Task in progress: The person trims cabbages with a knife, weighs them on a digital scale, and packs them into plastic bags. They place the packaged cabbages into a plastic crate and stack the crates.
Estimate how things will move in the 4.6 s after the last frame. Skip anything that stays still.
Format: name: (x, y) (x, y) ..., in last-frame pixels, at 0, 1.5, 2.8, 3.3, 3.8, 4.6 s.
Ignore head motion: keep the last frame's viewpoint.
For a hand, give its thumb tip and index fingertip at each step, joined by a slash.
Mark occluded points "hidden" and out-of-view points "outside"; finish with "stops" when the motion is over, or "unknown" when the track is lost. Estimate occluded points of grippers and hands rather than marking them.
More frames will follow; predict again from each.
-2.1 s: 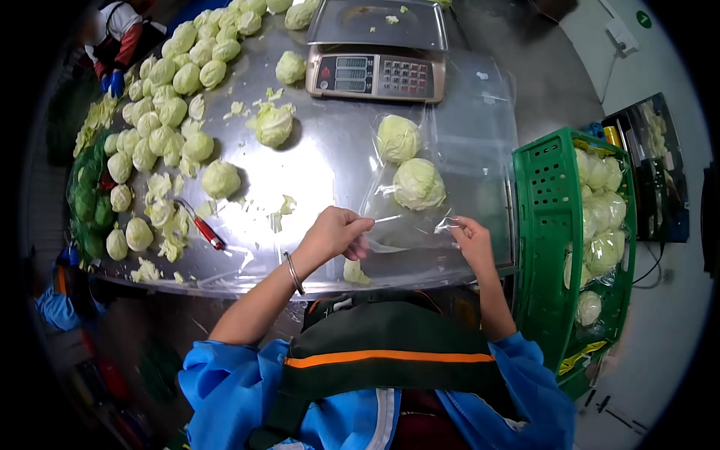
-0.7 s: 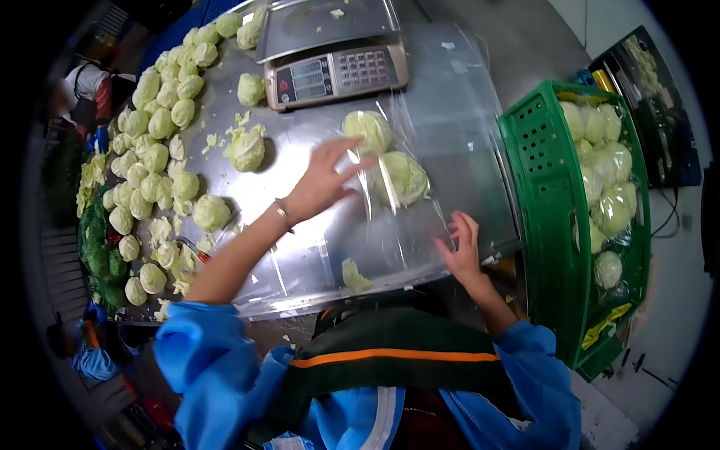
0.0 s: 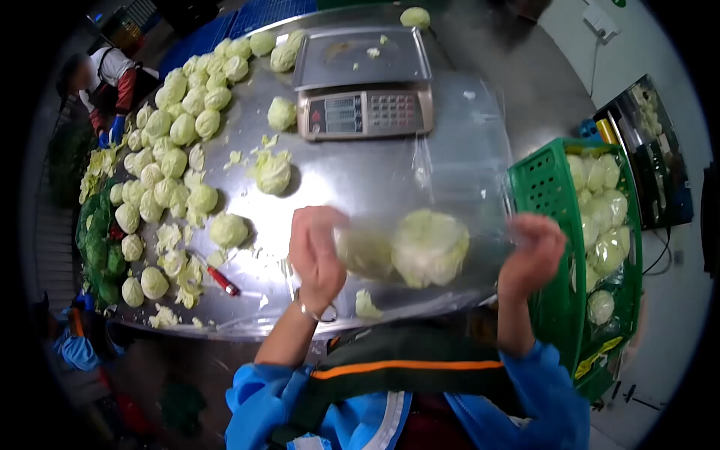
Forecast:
clear bag of two cabbages: (407, 247) (375, 277) (536, 267) (612, 277) (605, 253) hidden
left hand: (321, 217)/(339, 220) (342, 300)/(351, 270) (479, 225)/(474, 250) (378, 262)/(378, 248) (353, 287)/(346, 266) (229, 315)/(224, 309)
right hand: (542, 237)/(530, 227) (401, 282)/(394, 268) (574, 276)/(573, 254) (620, 287)/(628, 262) (597, 277)/(614, 256) (240, 195)/(237, 188)

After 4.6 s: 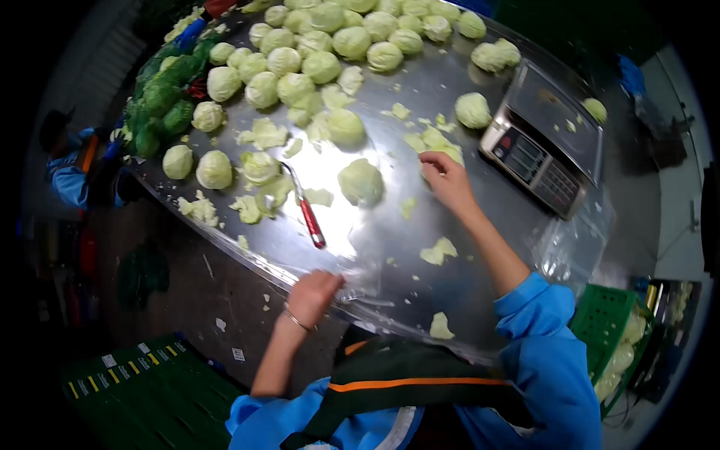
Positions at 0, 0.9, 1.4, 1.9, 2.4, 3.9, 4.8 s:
small green cabbage: (360, 181) (564, 116) (585, 147) (585, 147) (585, 147) (580, 138) (490, 212)
pale green cabbage: (296, 89) (296, 89) (293, 86) (317, 70) (557, 107) (560, 117) (560, 117)
clear plastic bag: (358, 281) (375, 250) (361, 239) (361, 239) (389, 258) (485, 262) (501, 247)
cabbage with loose leaf: (442, 156) (442, 156) (442, 156) (398, 163) (391, 164) stops
left hand: (338, 287)/(339, 278) (389, 290)/(386, 277) (299, 92)/(265, 90) (328, 79)/(302, 61) (388, 266)/(384, 253) (462, 297)/(479, 284) (475, 276)/(505, 236)
right hand: (427, 171)/(424, 160) (552, 123)/(572, 107) (453, 171)/(460, 138) (401, 161)/(423, 124) (548, 121)/(569, 92) (583, 134)/(595, 127) (555, 229)/(566, 204)

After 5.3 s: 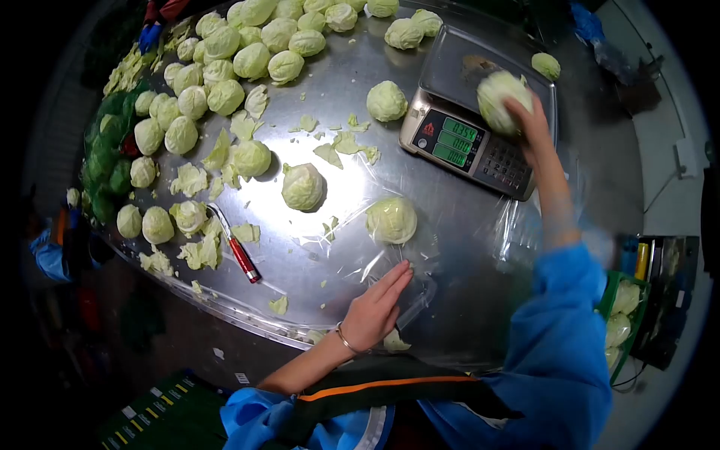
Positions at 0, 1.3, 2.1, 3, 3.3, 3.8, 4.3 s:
small green cabbage: (391, 219) (382, 221) (446, 286) (446, 298) (478, 353) (498, 318) (490, 308)
pale green cabbage: (503, 101) (357, 262) (406, 288) (414, 306) (465, 331) (464, 313) (452, 311)
clear plastic bag: (385, 247) (357, 239) (416, 305) (425, 336) (486, 356) (472, 334) (461, 333)
left hand: (390, 302)/(409, 266) (329, 274)/(325, 260) (351, 295)/(351, 289) (414, 335)/(431, 320) (473, 334)/(498, 313) (398, 315)/(407, 290) (427, 312)/(433, 287)
right hand: (510, 108)/(518, 92) (387, 251)/(388, 260) (476, 331)/(466, 340) (438, 355)/(464, 325) (570, 348)/(561, 346) (502, 367)/(501, 365) (489, 367)/(502, 351)

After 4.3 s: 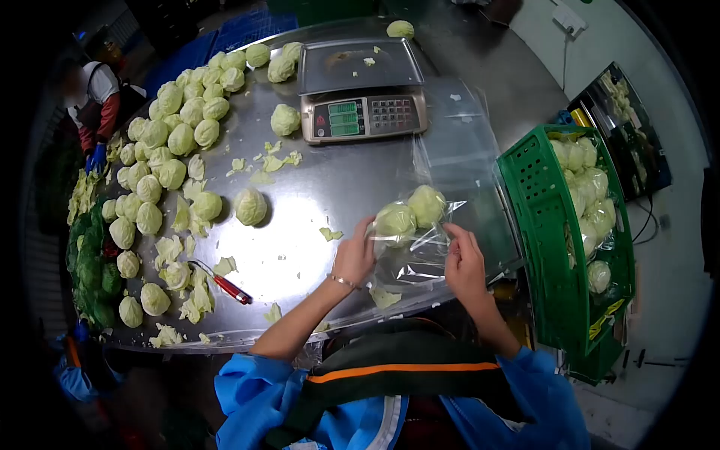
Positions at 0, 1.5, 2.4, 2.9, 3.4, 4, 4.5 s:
small green cabbage: (426, 206) (406, 209) (397, 213) (400, 210) (386, 209) (395, 211) (381, 237)
pale green cabbage: (395, 224) (367, 228) (354, 234) (361, 233) (357, 221) (354, 222) (338, 242)
clear plastic bag: (413, 236) (380, 226) (362, 233) (374, 231) (368, 235) (375, 215) (358, 239)
left hand: (375, 235)/(368, 214) (331, 252)/(336, 263) (315, 242)/(323, 257) (321, 251)/(327, 262) (281, 246)/(294, 256) (300, 216)/(311, 212) (276, 215)/(288, 223)
right hand: (456, 248)/(452, 224) (323, 271)/(329, 262) (316, 306)/(322, 296) (314, 276)/(318, 266) (532, 300)/(529, 297) (468, 178)/(463, 179) (427, 185)/(425, 192)

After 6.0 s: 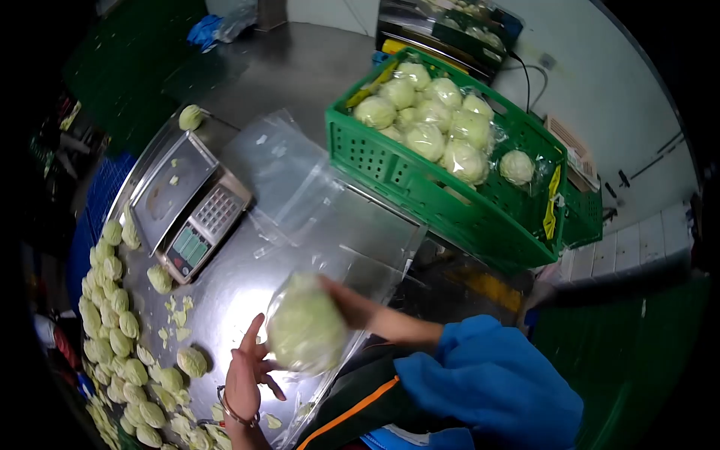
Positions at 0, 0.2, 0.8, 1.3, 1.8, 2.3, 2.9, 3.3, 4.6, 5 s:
pale green cabbage: (306, 328) (515, 153) (503, 163) hidden hidden hidden hidden hidden hidden hidden
clear plastic bag: (306, 323) (510, 153) (503, 174) hidden hidden hidden hidden hidden hidden hidden
whitish cabbage: outside outside outside outside outside outside (183, 427) (186, 408) (231, 447) (236, 435)
red-handled knife: (225, 421) (225, 421) (225, 421) (225, 421) (225, 421) (225, 421) (225, 421) (225, 421) (211, 390) (240, 418)
left hand: (234, 344)/(264, 322) (320, 299)/(308, 271) (314, 362)/(304, 342) (253, 392)/(241, 394) outside outside (188, 442)/(177, 440) outside (239, 449)/outside (243, 432)/(228, 445)
right hand: (322, 276)/(301, 278) (499, 147)/(473, 137) (515, 176)/(504, 184) (445, 131)/(439, 124) unknown

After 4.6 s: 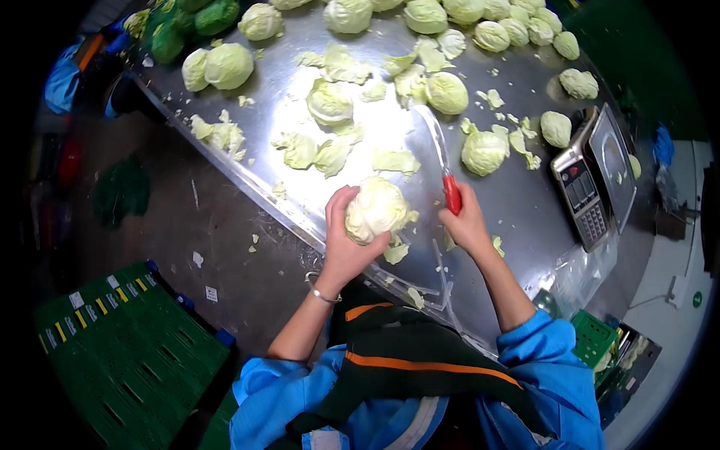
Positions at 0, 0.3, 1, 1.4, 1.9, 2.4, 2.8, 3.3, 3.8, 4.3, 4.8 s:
whitish cabbage: (377, 210) (392, 213) (414, 226) (433, 233) (436, 245) (408, 233) (417, 231) (425, 238) (437, 233) (382, 183) (405, 205)
red-handled knife: (447, 174) (428, 233) (439, 225) (442, 249) (463, 245) (466, 248) (422, 236) (464, 215) (526, 186) (508, 196) (512, 162)
left hand: (387, 236)/(356, 191) (405, 234)/(369, 193) (425, 252)/(398, 196) (440, 255)/(421, 206) (436, 270)/(431, 223) (425, 255)/(386, 208) (429, 253)/(399, 208) (426, 264)/(410, 207) (437, 281)/(413, 192) (361, 204)/(366, 162) (363, 220)/(396, 182)
right hand: (443, 210)/(449, 181) (438, 257)/(443, 229) (443, 244)/(444, 222) (454, 280)/(455, 257) (456, 245)/(479, 228) (461, 271)/(470, 246) (446, 265)/(440, 246) (454, 224)/(463, 214) (510, 190)/(512, 178) (491, 218)/(498, 186) (490, 172)/(493, 162)

